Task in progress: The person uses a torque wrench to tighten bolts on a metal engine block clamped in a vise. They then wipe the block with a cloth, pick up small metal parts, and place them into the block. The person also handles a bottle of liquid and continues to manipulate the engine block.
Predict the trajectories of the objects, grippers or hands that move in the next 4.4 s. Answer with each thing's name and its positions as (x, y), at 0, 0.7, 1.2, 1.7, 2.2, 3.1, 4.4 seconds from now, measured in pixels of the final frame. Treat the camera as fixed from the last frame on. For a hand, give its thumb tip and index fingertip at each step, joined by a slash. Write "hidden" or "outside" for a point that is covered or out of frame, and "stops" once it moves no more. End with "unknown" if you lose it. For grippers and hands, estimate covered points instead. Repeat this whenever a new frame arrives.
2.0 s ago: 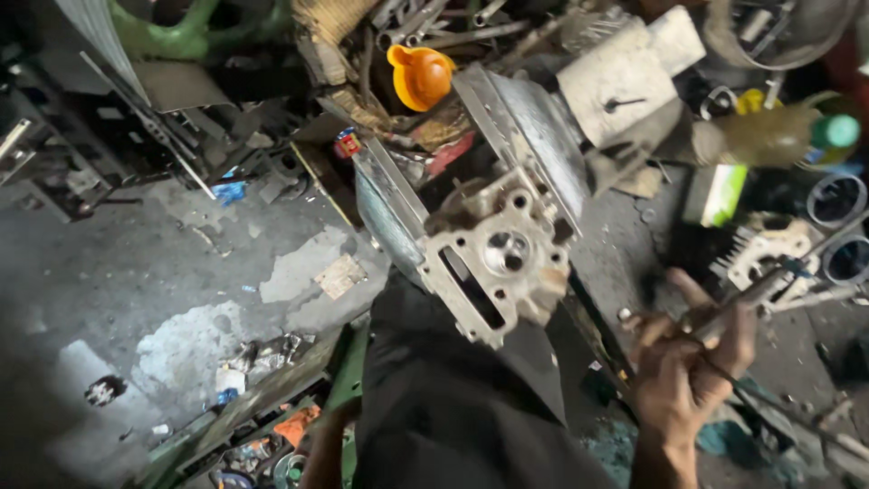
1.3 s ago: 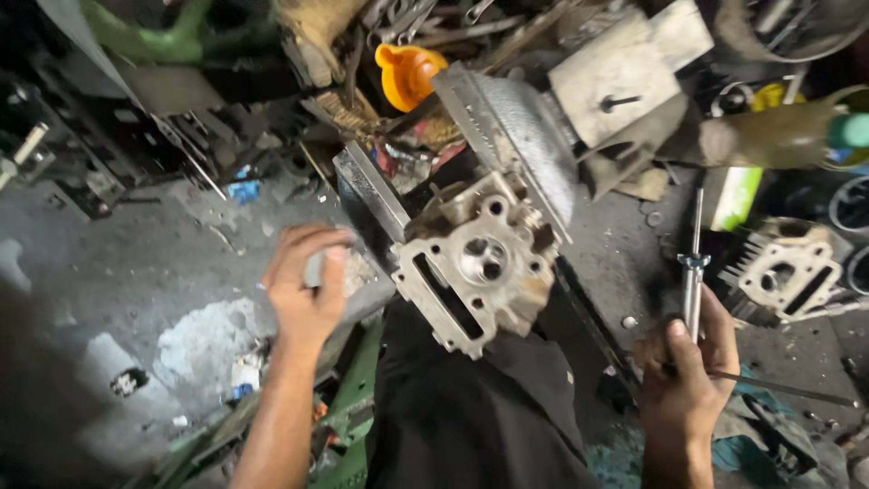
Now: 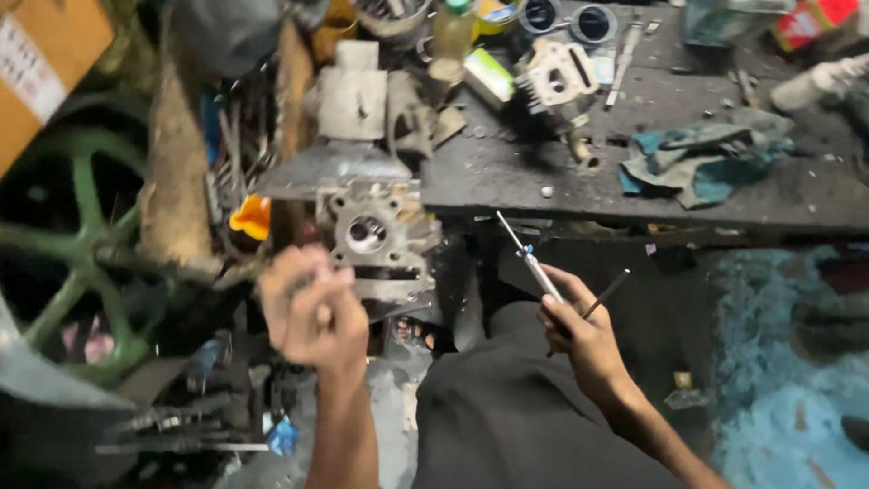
metal T-handle valve seat cutter: (540, 276) (671, 211) (705, 176) (725, 36) outside hidden hidden
teal and grey cloth: (703, 159) (703, 159) (703, 159) (703, 159) (703, 159) (784, 175) (471, 237)
left hand: (337, 268)/(350, 268) (616, 198)/(608, 196) (746, 144)/(728, 96) (656, 148)/(640, 126) (644, 135)/(623, 107) (778, 218)/(757, 155) (494, 274)/(487, 246)
right hand: (546, 302)/(537, 270) (698, 233)/(677, 218) (728, 158)/(702, 160) (717, 64)/(713, 54) outside outside (411, 248)/(386, 233)

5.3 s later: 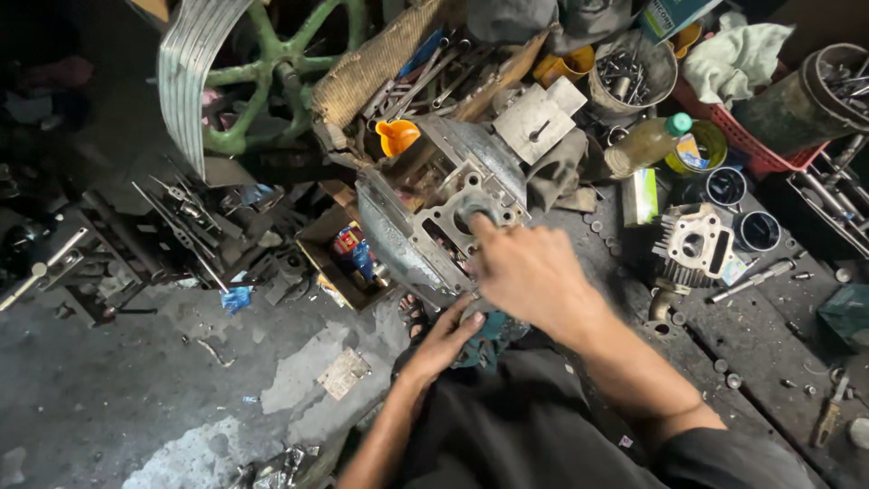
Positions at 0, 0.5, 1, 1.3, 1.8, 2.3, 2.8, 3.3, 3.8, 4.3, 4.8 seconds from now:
teal and grey cloth: (492, 323) (494, 303) (493, 317) (507, 305) (524, 317) (829, 438) (784, 377) stops
small engine valve: (539, 130) (539, 130) (539, 130) (539, 130) (539, 130) (539, 130) (539, 130) (527, 214) (516, 290) (517, 297) (506, 288)
left hand: (481, 318)/(479, 296) (471, 323)/(473, 305) (483, 320)/(479, 299) (484, 321)/(485, 307) (528, 311)/(564, 317) (668, 402)/(685, 391) (586, 349)/(601, 340) (486, 339)/(498, 331) (528, 303)/(534, 291) (562, 322)/(576, 316) (562, 326)/(571, 315)
right hand: (495, 253)/(492, 228) (518, 239)/(501, 216) (504, 255)/(491, 222) (496, 252)/(485, 230) (588, 352)/(614, 333) outside (607, 261)/(605, 244) (549, 180)/(548, 164) (544, 308)/(557, 297) (553, 311)/(562, 295) (540, 299)/(555, 276)

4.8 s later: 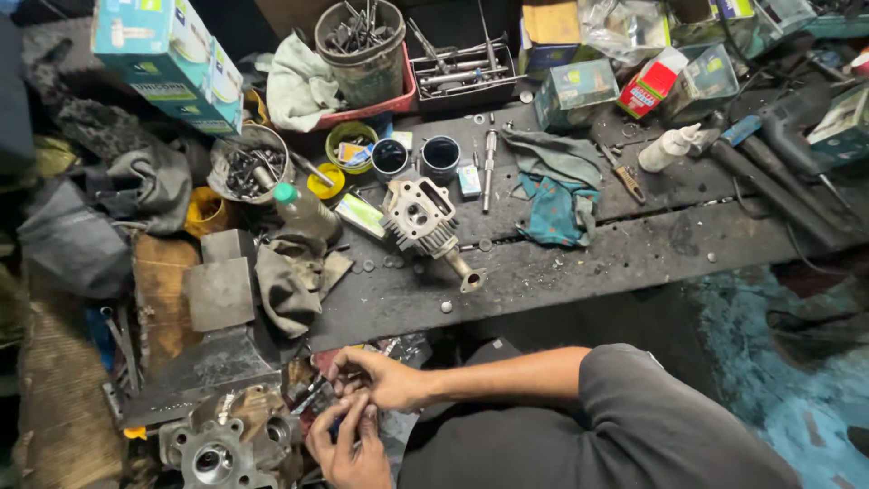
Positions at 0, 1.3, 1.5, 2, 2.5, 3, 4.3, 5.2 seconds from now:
small engine valve: (346, 397) hidden hidden hidden hidden (337, 407) (322, 406) (335, 438)
left hand: (372, 405)/(360, 398) (386, 400)/(389, 384) (391, 401)/(395, 381) (398, 403)/(399, 390) (359, 421)/(358, 407) (272, 474)/(258, 484) (262, 474)/outside (294, 478)/outside
right hand: (346, 402)/(332, 378) (488, 197)/(466, 179) (472, 158)/(455, 148) (464, 162)/(457, 161) (434, 207)/(398, 199) (343, 372)/(264, 401) (331, 452)/(286, 407) (435, 192)/(421, 170)

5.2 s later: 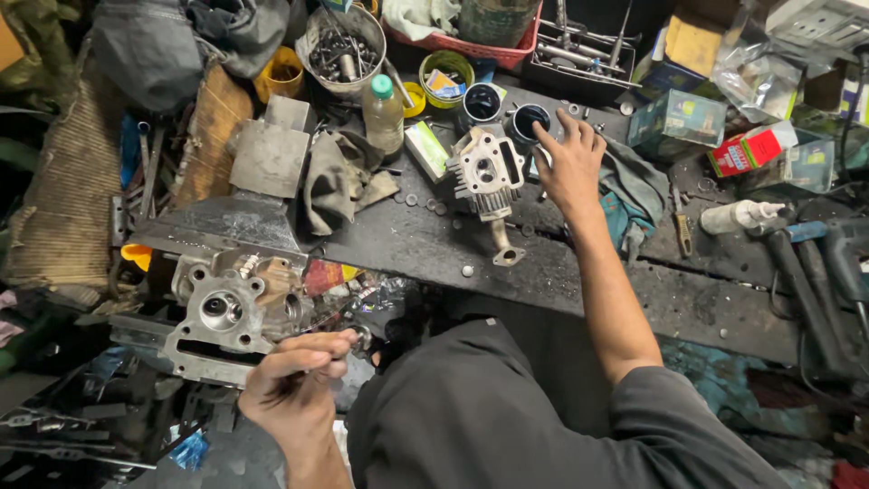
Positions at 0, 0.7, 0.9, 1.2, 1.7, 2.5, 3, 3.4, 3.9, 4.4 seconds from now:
small engine valve: (358, 338) (383, 338) (387, 346) (388, 349) (395, 350) (368, 344) (322, 341) (319, 339) (300, 353) (347, 345)
left hand: (341, 352)/(322, 352) (366, 352)/(355, 350) (374, 361)/(362, 359) (373, 361)/(364, 360) (382, 360)/(373, 358) (354, 353)/(340, 353) (328, 357)/(306, 364) (331, 353)/(303, 365) (317, 361)/(282, 372) (344, 356)/(333, 370)
right hand: (535, 154)/(535, 126) (520, 137)/(495, 116) (511, 136)/(484, 118) (508, 136)/(486, 120) (510, 133)/(488, 118) (479, 178)/(431, 155) (414, 286)/(329, 291) (421, 324)/(357, 287) (388, 360)/(347, 309) (414, 330)/(346, 280)

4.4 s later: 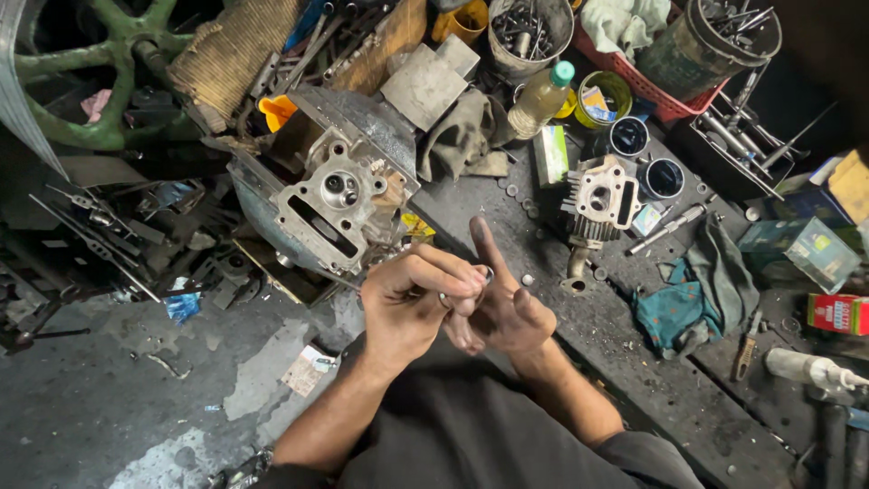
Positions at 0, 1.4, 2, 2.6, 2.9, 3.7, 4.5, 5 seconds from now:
small engine valve: (478, 276) (467, 265) (468, 265) (463, 269) (480, 275) (469, 278) (431, 267) (394, 161)
left hand: (468, 284)/(457, 290) (464, 279)/(445, 276) (467, 278)/(450, 273) (469, 278)/(443, 271) (481, 286)/(452, 282) (473, 286)/(443, 284) (426, 307)/(433, 307) (308, 246)/(317, 246)
right hand: (531, 298)/(477, 224) (502, 304)/(493, 230) (505, 323)/(493, 242) (492, 310)/(498, 240) (496, 334)/(497, 237) (515, 341)/(490, 244) (441, 287)/(437, 258) (396, 179)/(419, 147)

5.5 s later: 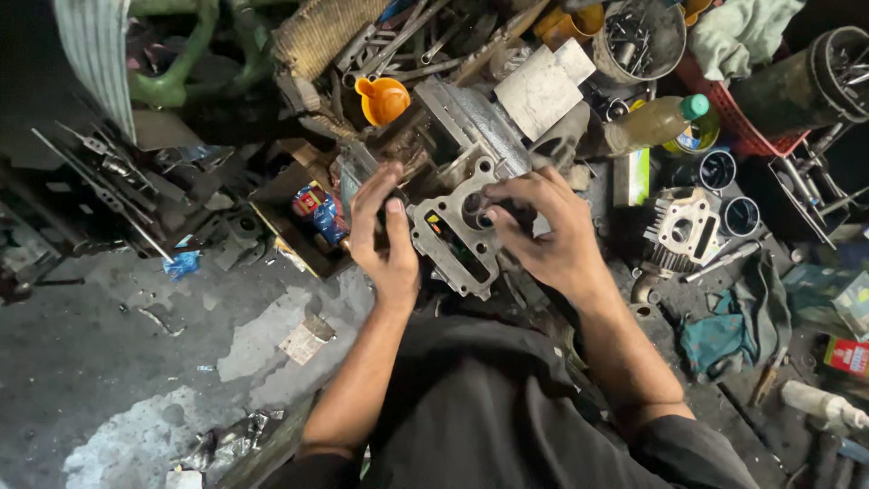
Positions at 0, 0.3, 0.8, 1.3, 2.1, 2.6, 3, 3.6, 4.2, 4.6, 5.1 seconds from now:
small engine valve: (485, 217) (476, 199) (482, 196) (483, 194) (600, 255) (612, 289) (647, 302) (681, 305) (693, 295) (683, 261) (703, 265)
beige rag: (563, 140) (563, 140) (563, 140) (563, 140) (563, 140) (563, 140) (563, 140) (646, 189) (626, 305) (644, 287) (637, 283)
left hand: (393, 202)/(390, 177) (398, 199)/(401, 186) (400, 200)/(412, 193) (403, 201)/(416, 196) (390, 199)/(387, 191) (405, 288)/(399, 282) (597, 211)/(621, 159) (626, 214)/(621, 198) (617, 314)/(627, 296) (627, 266)/(631, 255) (606, 211)/(608, 199)
right hand: (491, 215)/(496, 192) (485, 217)/(478, 191) (491, 225)/(483, 192) (486, 225)/(486, 188) (603, 272)/(616, 254) (625, 305)/(646, 289) (659, 317)/(694, 306) (691, 315)/(730, 316) (707, 303)/(747, 313) (700, 272)/(742, 280) (702, 272)/(742, 271)

